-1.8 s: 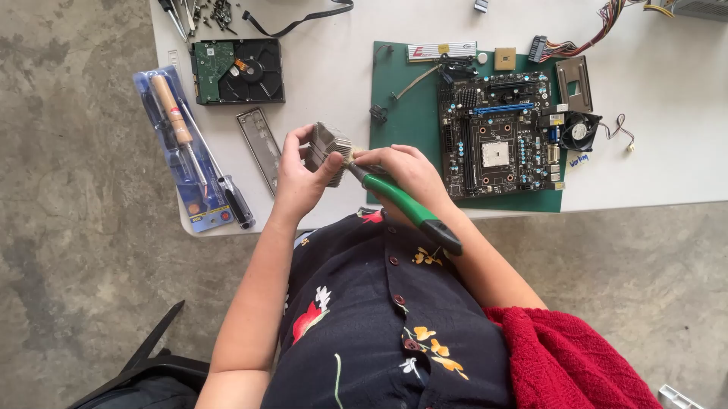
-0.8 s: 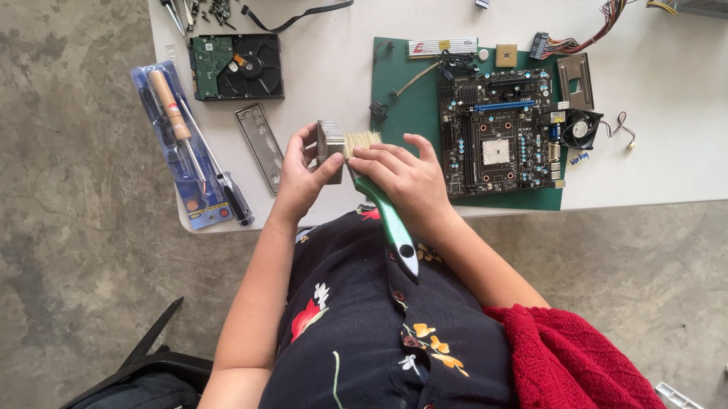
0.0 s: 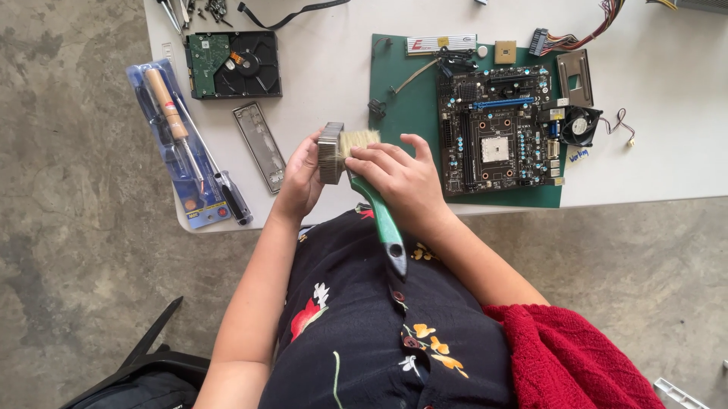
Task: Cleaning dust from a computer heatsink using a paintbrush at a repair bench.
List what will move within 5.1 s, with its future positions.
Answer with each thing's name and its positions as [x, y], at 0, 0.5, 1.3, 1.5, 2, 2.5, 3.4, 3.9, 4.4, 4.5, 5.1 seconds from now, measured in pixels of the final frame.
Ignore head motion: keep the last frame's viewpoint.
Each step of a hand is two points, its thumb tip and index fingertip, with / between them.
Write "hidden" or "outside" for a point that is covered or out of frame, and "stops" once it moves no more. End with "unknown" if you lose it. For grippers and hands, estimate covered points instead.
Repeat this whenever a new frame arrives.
finned aluminum heatsink: [331, 152] [333, 151] [340, 149] [339, 151] [341, 155] [341, 152] [332, 147] [311, 145] [311, 145] [313, 143] [355, 144]
green-handled paintbrush: [375, 200] [373, 200] [381, 191] [379, 191] [380, 192] [385, 187] [375, 185] [403, 159] [421, 153] [420, 155] [412, 204]
left hand: [313, 144]/[330, 127] [320, 141]/[330, 125] [325, 141]/[327, 124] [323, 140]/[331, 125] [322, 143]/[329, 128] [322, 140]/[332, 127] [347, 155]/[328, 125] [329, 151]/[298, 121] [329, 166]/[299, 119] [333, 168]/[289, 111] [379, 204]/[334, 100]
right hand: [354, 176]/[351, 163] [352, 176]/[349, 159] [359, 168]/[356, 153] [358, 167]/[354, 154] [359, 171]/[356, 161] [362, 163]/[358, 152] [358, 160]/[353, 154] [371, 157]/[366, 137] [382, 148]/[382, 119] [384, 145]/[387, 111] [375, 173]/[386, 155]

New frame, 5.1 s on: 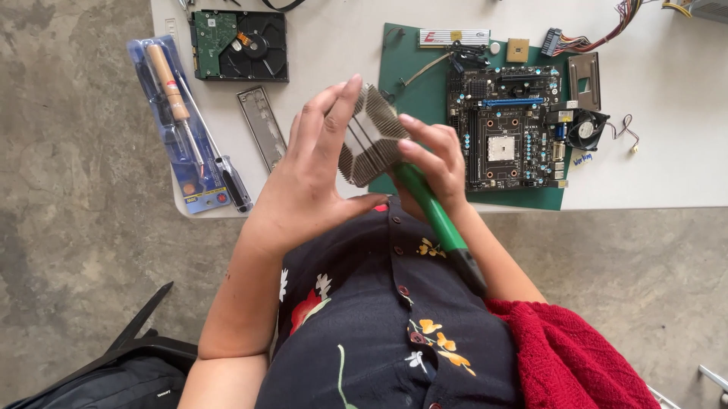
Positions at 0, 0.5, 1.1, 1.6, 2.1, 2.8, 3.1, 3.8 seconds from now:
finned aluminum heatsink: [371, 134] [378, 134] [348, 106] [350, 112] [338, 104] [355, 112] [340, 112] [339, 114]
green-handled paintbrush: [425, 199] [460, 199] [491, 194] [468, 181] [446, 170] [506, 143] [504, 168] [486, 173]
left hand: [392, 197]/[355, 85] [395, 195]/[345, 64] [341, 118]/[348, 89] [367, 137]/[340, 88] [351, 128]/[325, 76] [366, 130]/[344, 95] [302, 103]/[346, 102] [323, 116]/[340, 90]
right hand: [388, 165]/[403, 147] [409, 168]/[429, 128] [429, 166]/[451, 135] [408, 152]/[423, 138] [400, 152]/[411, 121] [466, 138]/[500, 106] [434, 173]/[441, 142] [432, 169]/[446, 140]

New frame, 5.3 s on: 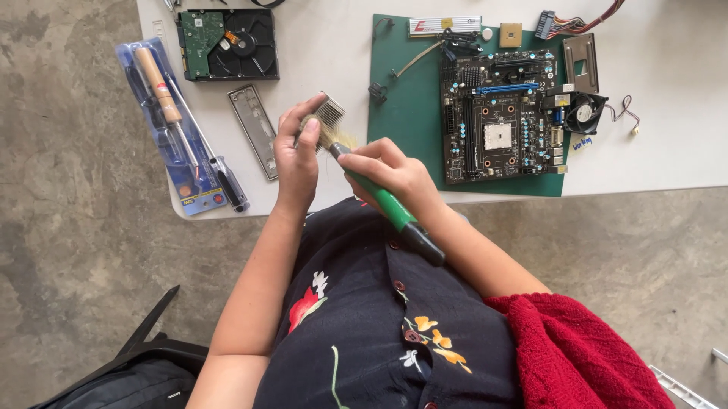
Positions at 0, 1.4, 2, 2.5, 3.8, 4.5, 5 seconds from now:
finned aluminum heatsink: [321, 118] [320, 113] [326, 112] [323, 116] [327, 113] [327, 101] [329, 89]
green-handled paintbrush: [375, 191] [379, 184] [386, 182] [372, 186] [375, 184] [377, 159] [393, 144]
left hand: [314, 119]/[319, 94] [321, 120]/[318, 88] [330, 123]/[325, 84] [311, 111]/[318, 90] [307, 106]/[320, 88] [331, 105]/[328, 83] [326, 95]/[327, 69]
right hand: [355, 173]/[341, 166] [354, 168]/[341, 153] [360, 165]/[348, 151] [353, 163]/[339, 153] [358, 157]/[343, 149] [353, 150]/[341, 129] [356, 136]/[346, 116]

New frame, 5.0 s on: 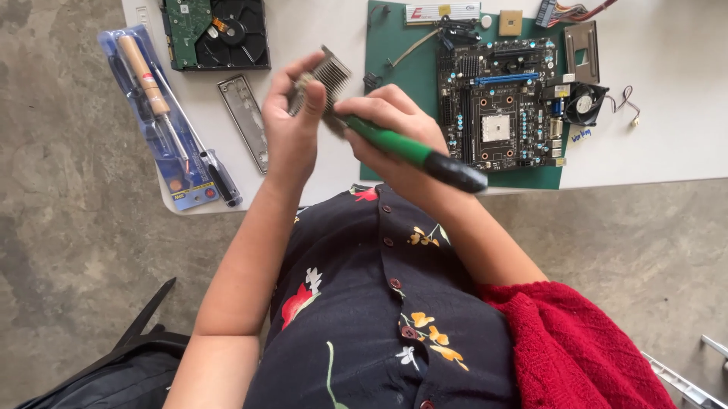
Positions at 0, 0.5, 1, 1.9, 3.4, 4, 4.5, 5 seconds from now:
finned aluminum heatsink: [320, 81] [303, 73] [306, 84] [300, 87] [294, 93] [283, 89] [295, 90] [294, 91]
green-handled paintbrush: [387, 139] [379, 156] [374, 158] [368, 157] [360, 147] [388, 157] [386, 163] [381, 167]
left hand: [316, 88]/[319, 59] [293, 72]/[304, 49] [264, 94]/[306, 58] [252, 87]/[299, 59] [250, 95]/[293, 67] [219, 71]/[282, 68] [234, 67]/[299, 70] [240, 73]/[288, 76]
right hand: [348, 131]/[337, 110] [342, 138]/[334, 120] [341, 140]/[329, 125] [341, 145]/[322, 126] [348, 150]/[321, 123] [356, 142]/[349, 121] [352, 148]/[344, 129] [350, 154]/[338, 137]

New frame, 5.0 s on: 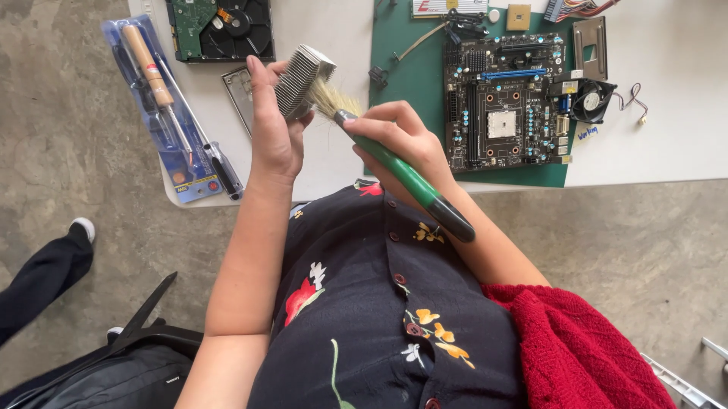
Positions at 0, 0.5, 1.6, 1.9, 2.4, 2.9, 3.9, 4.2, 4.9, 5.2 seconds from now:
finned aluminum heatsink: [301, 83] [310, 86] [320, 99] [321, 101] [318, 107] [322, 106] stops
green-handled paintbrush: [389, 160] [386, 154] [375, 151] [382, 158] [378, 164] [385, 161] [389, 154] [394, 148] stops
left hand: [248, 63]/[295, 68] [293, 75]/[308, 72] [309, 85]/[315, 99] [305, 87]/[318, 100] [315, 93]/[313, 90] [312, 92]/[314, 90] [337, 114]/[310, 88] [340, 114]/[313, 86] [334, 112]/[312, 86] [323, 114]/[309, 87]
right hand: [358, 147]/[347, 129] [358, 140]/[348, 120] [350, 137]/[338, 117] [355, 138]/[342, 126] [353, 147]/[340, 138] [358, 141]/[342, 136] [359, 132]/[342, 125] [362, 126]/[344, 121] stops

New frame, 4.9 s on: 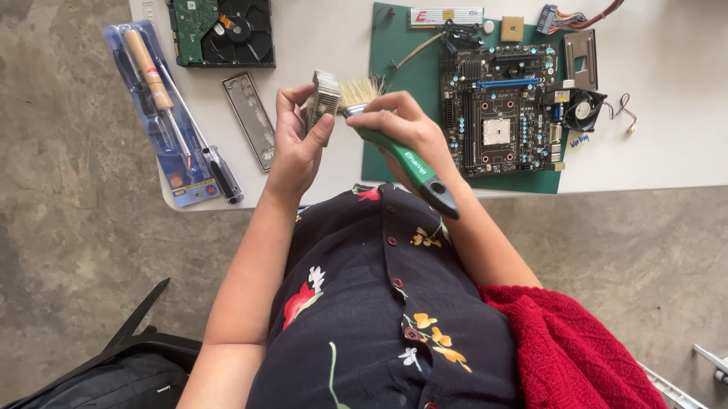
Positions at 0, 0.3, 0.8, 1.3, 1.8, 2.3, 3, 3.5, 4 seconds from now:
finned aluminum heatsink: [322, 103] [321, 106] [318, 107] [316, 107] [286, 109] [302, 116] [334, 77] [355, 87] [371, 112]
green-handled paintbrush: [397, 150] [393, 150] [403, 148] [396, 147] [438, 120] [442, 122] [432, 140] [454, 147] [426, 147]
left hand: [333, 117]/[312, 93] [323, 119]/[309, 93] [317, 119]/[310, 87] [313, 118]/[307, 88] [259, 95]/[280, 91] [291, 122]/[307, 91] [283, 67]/[342, 38] [381, 143]/[349, 15] [409, 155]/[354, 64]
right hand: [365, 129]/[348, 122] [361, 131]/[346, 121] [373, 132]/[359, 124] [367, 132]/[352, 126] [407, 106]/[403, 82] [421, 102]/[413, 85] [407, 128]/[402, 109] [435, 128]/[428, 90] [387, 144]/[401, 113]

